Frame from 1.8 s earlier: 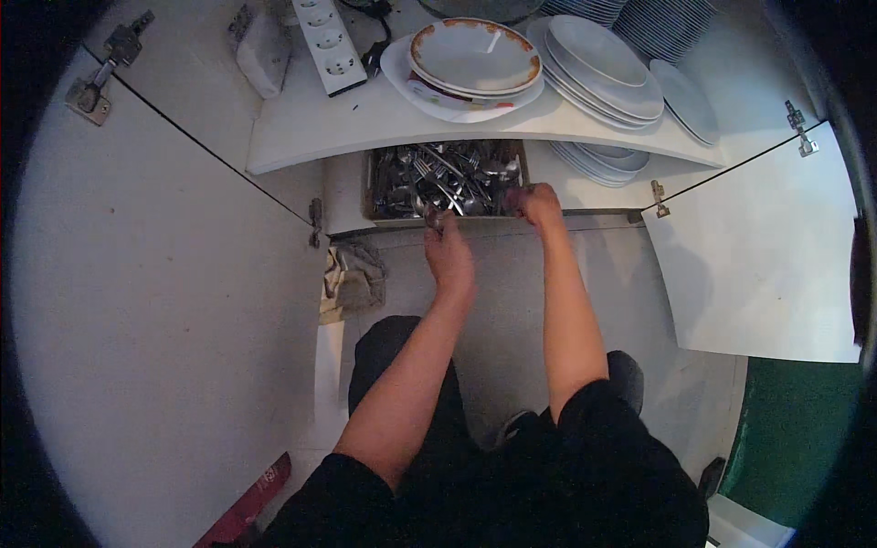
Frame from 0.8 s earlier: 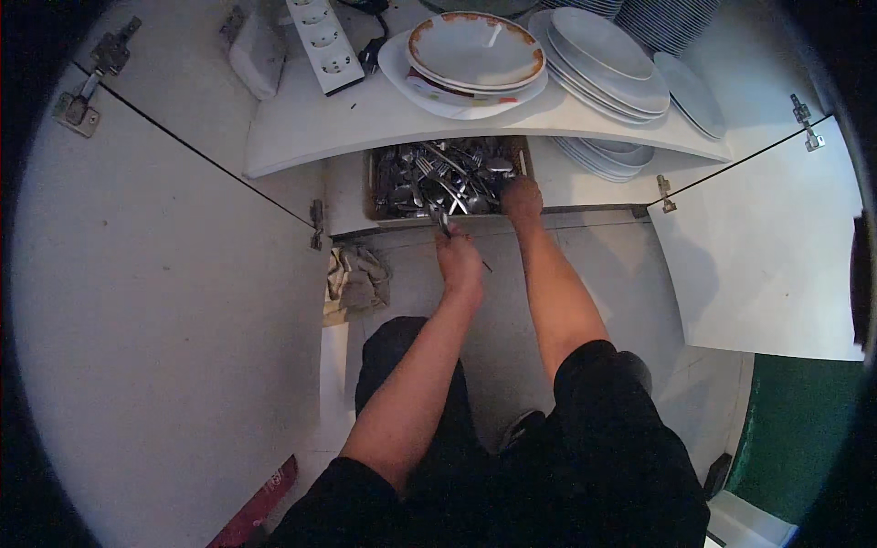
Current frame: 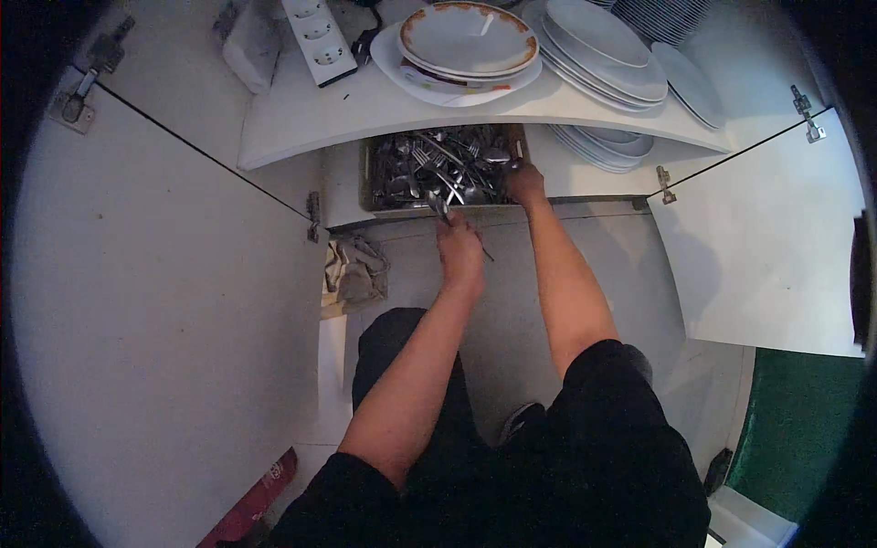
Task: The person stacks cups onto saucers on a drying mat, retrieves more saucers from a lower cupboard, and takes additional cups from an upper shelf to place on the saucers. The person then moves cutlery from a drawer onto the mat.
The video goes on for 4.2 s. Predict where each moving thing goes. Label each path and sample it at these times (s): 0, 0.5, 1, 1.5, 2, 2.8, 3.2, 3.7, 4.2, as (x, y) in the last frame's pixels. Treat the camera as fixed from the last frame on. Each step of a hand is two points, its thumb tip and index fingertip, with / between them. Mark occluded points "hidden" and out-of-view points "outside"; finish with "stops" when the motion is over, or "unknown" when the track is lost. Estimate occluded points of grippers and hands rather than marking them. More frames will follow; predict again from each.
metal teaspoon: (507, 167) (508, 190) (623, 288) hidden hidden hidden hidden hidden hidden
metal teaspoon: (443, 214) (457, 211) (529, 303) (721, 451) hidden hidden hidden hidden hidden
left hand: (452, 212)/(460, 215) (465, 205)/(478, 213) (539, 320)/(544, 318) (711, 467)/(700, 481) unknown
right hand: (505, 176)/(513, 177) (513, 192)/(513, 194) (591, 308)/(585, 310) (733, 540)/(721, 530) unknown

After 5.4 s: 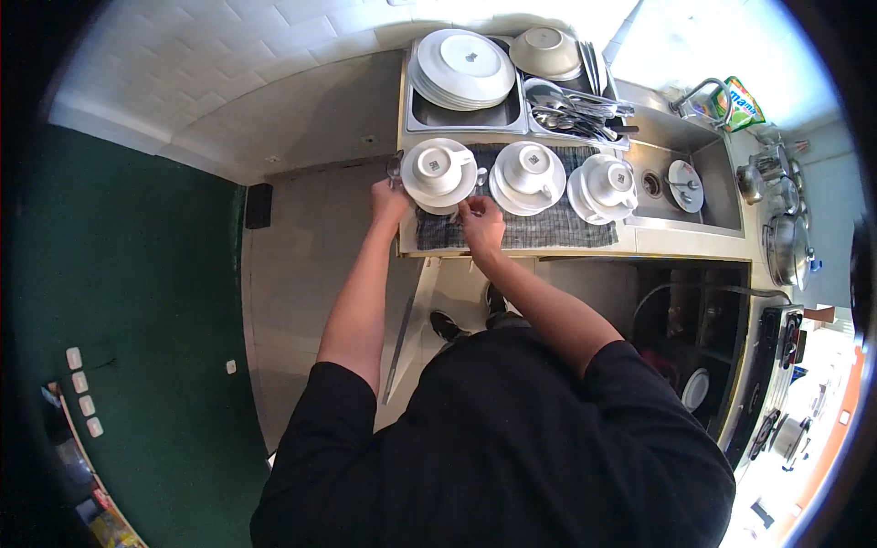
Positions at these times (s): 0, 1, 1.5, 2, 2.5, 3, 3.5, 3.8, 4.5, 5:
metal teaspoon: (471, 190) (466, 211) (471, 198) stops
metal teaspoon: hidden hidden hidden hidden (459, 240) (491, 192) (475, 173) (475, 173) (471, 173) (465, 176)
metal teaspoon: (395, 178) (394, 203) (395, 200) (395, 215) (444, 250) (435, 249) (429, 257) (430, 257) (429, 259) (475, 236)
left hand: (405, 181)/(405, 184) (415, 207)/(407, 214) (417, 208)/(409, 210) (390, 227)/(402, 232) (441, 249)/(457, 260) (435, 256)/(457, 253) (430, 264)/(448, 257) (429, 264)/(447, 259) (430, 265)/(448, 259) (475, 237)/(482, 239)
right hand: (460, 203)/(467, 203) (459, 206)/(468, 208) (455, 204)/(473, 203) (475, 230)/(476, 230) (469, 210)/(458, 229) (488, 186)/(477, 190) (473, 171)/(483, 169) (472, 172)/(480, 172) (469, 171)/(479, 167) (481, 250)/(486, 242)

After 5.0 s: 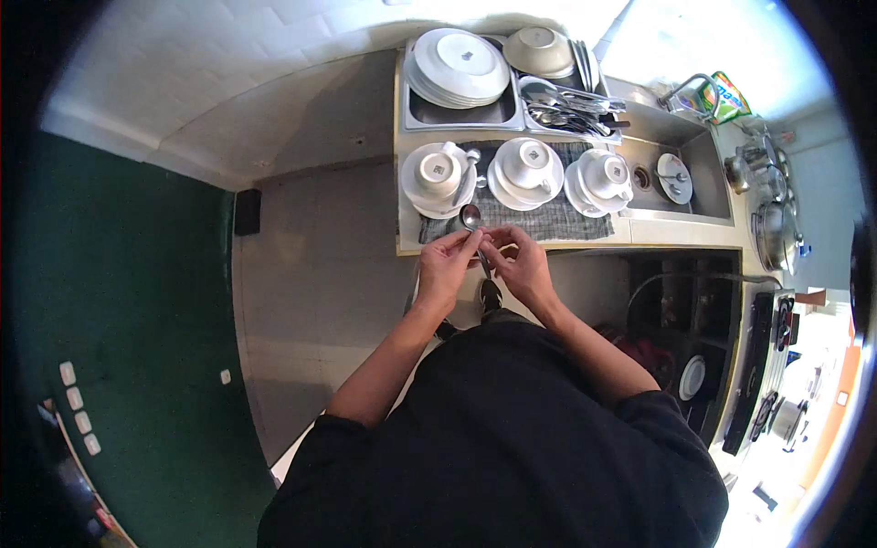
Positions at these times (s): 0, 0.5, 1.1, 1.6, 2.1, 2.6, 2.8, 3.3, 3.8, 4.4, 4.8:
metal teaspoon: hidden (525, 247) (574, 187) (547, 211) (544, 205) (545, 206) (545, 206) (546, 206) hidden hidden hidden
metal teaspoon: (476, 232) (513, 221) (480, 215) (477, 200) (479, 201) (476, 207) stops
left hand: (476, 233)/(482, 234) (518, 228)/(516, 229) (490, 221)/(489, 230) (496, 203)/(482, 206) (499, 207)/(486, 208) (498, 218)/(486, 217) (500, 218)/(487, 217) (497, 217)/(486, 216) (495, 221)/(485, 220) (499, 222)/(485, 223) (502, 226)/(486, 228)
right hand: (483, 245)/(487, 238) (525, 246)/(529, 235) (575, 189)/(579, 190) (532, 209)/(547, 213) (527, 208)/(540, 209) (531, 200)/(546, 196) (535, 197)/(548, 194) (526, 205)/(542, 206) (533, 200)/(547, 194) (533, 190)/(545, 180) (543, 192)/(553, 184)

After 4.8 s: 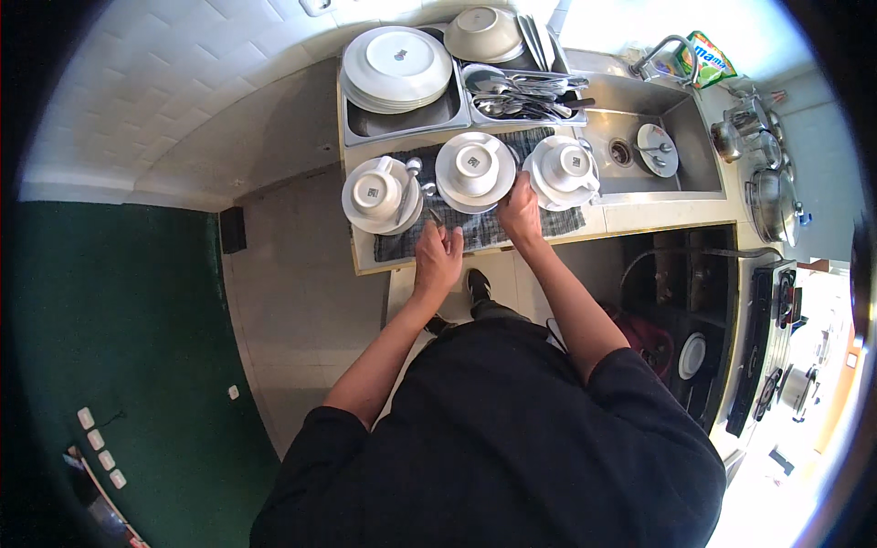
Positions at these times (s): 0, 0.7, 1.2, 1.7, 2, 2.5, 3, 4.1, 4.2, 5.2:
metal teaspoon: hidden (520, 168) (504, 173) stops
metal teaspoon: (436, 218) (445, 209) (448, 216) (457, 225) (459, 225) (492, 236) (507, 218) (503, 198) stops
grey cabinet door with white inside: (393, 297) (393, 297) (393, 297) (393, 297) (393, 297) (393, 297) (393, 297) (393, 297) (393, 297) (431, 327)
left hand: (460, 231)/(443, 235) (459, 218)/(450, 222) (455, 229)/(460, 231) (457, 227)/(468, 230) (462, 228)/(474, 228) (491, 236)/(495, 231) (469, 256)/(477, 252) (373, 325)/(366, 318) (377, 330)/(364, 318) (429, 343)/(416, 330)
right hand: (503, 188)/(513, 178) (513, 186)/(511, 184) (501, 178)/(511, 175) (501, 182)/(511, 177) (509, 185)/(516, 182) (498, 246)/(482, 251) (493, 224)/(496, 225) (492, 201)/(500, 202) (497, 207)/(503, 210) (568, 343)/(565, 342)

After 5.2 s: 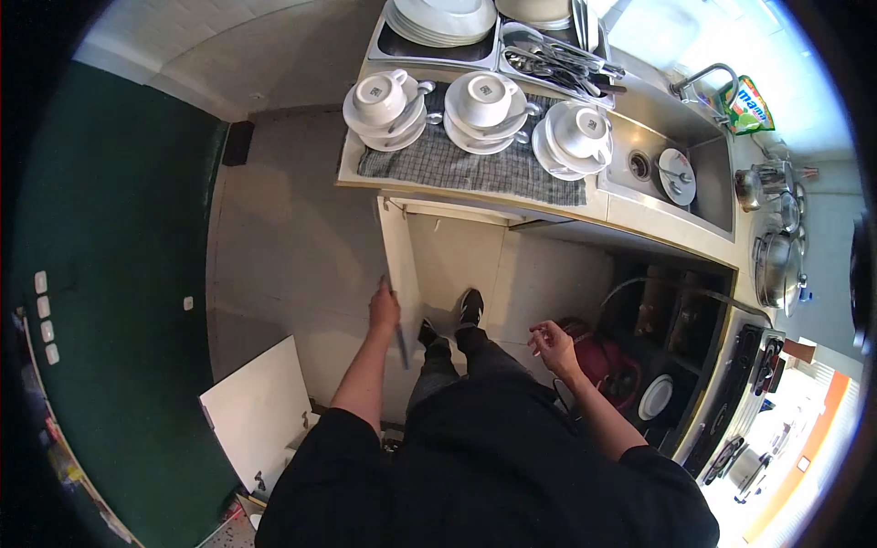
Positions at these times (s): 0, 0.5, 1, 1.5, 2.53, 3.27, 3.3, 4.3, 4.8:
grey cabinet door with white inside: (397, 274) (435, 261) (443, 248) (471, 235) (436, 201) stops
grey cabinet door with white inside: (258, 411) (258, 411) (258, 411) (258, 411) (247, 428) (265, 445) (267, 446) (308, 471) (311, 466)
left hand: (391, 293)/(382, 276) (446, 266)/(422, 258) (443, 283)/(431, 260) (481, 234)/(472, 220) (228, 397)/(211, 405) (247, 423)/(242, 431) (253, 429)/(249, 436) (341, 510)/(334, 513) (338, 486)/(333, 490)
right hand: (535, 332)/(532, 331) (548, 340)/(546, 339) (541, 314)/(538, 313) (540, 330)/(535, 331) (538, 308)/(540, 303) (387, 295)/(390, 288) (383, 294)/(386, 287) (392, 276)/(397, 275) (443, 300)/(446, 299)

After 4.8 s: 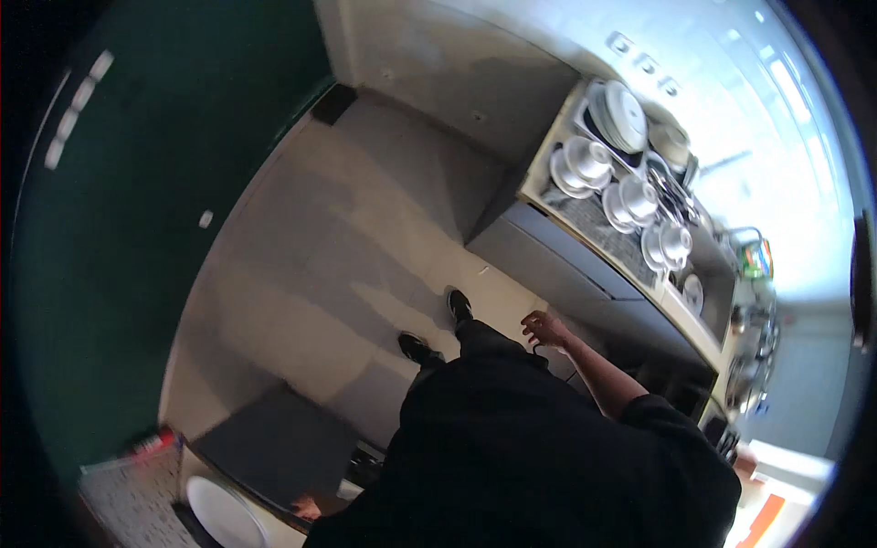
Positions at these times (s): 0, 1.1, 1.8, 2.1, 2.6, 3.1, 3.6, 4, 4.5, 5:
stack of white cups and saucers: (581, 166) (581, 166) (580, 174) (579, 176) (579, 171) (573, 177) (564, 184) (540, 183) (421, 185) (257, 229)
metal teaspoon: (598, 175) (598, 175) (601, 182) (600, 183) (602, 176) (597, 177) (588, 177) (564, 165) (434, 155) (247, 199)
left hand: (308, 477)/(297, 479) (555, 133)/(553, 145) (576, 142)/(564, 161) (571, 149)/(558, 167) (568, 142)/(559, 160) (555, 147)/(550, 166) (542, 154)/(536, 171) (510, 162)/(505, 177) (383, 182)/(385, 188) (232, 245)/(254, 252)
right hand: (526, 323)/(524, 325) (579, 206)/(575, 207) (572, 199)/(580, 201) (560, 204)/(583, 200) (571, 195)/(581, 197) (596, 195)/(578, 193) (583, 190)/(557, 188) (546, 187)/(537, 183) (434, 201)/(433, 184) (275, 232)/(273, 212)

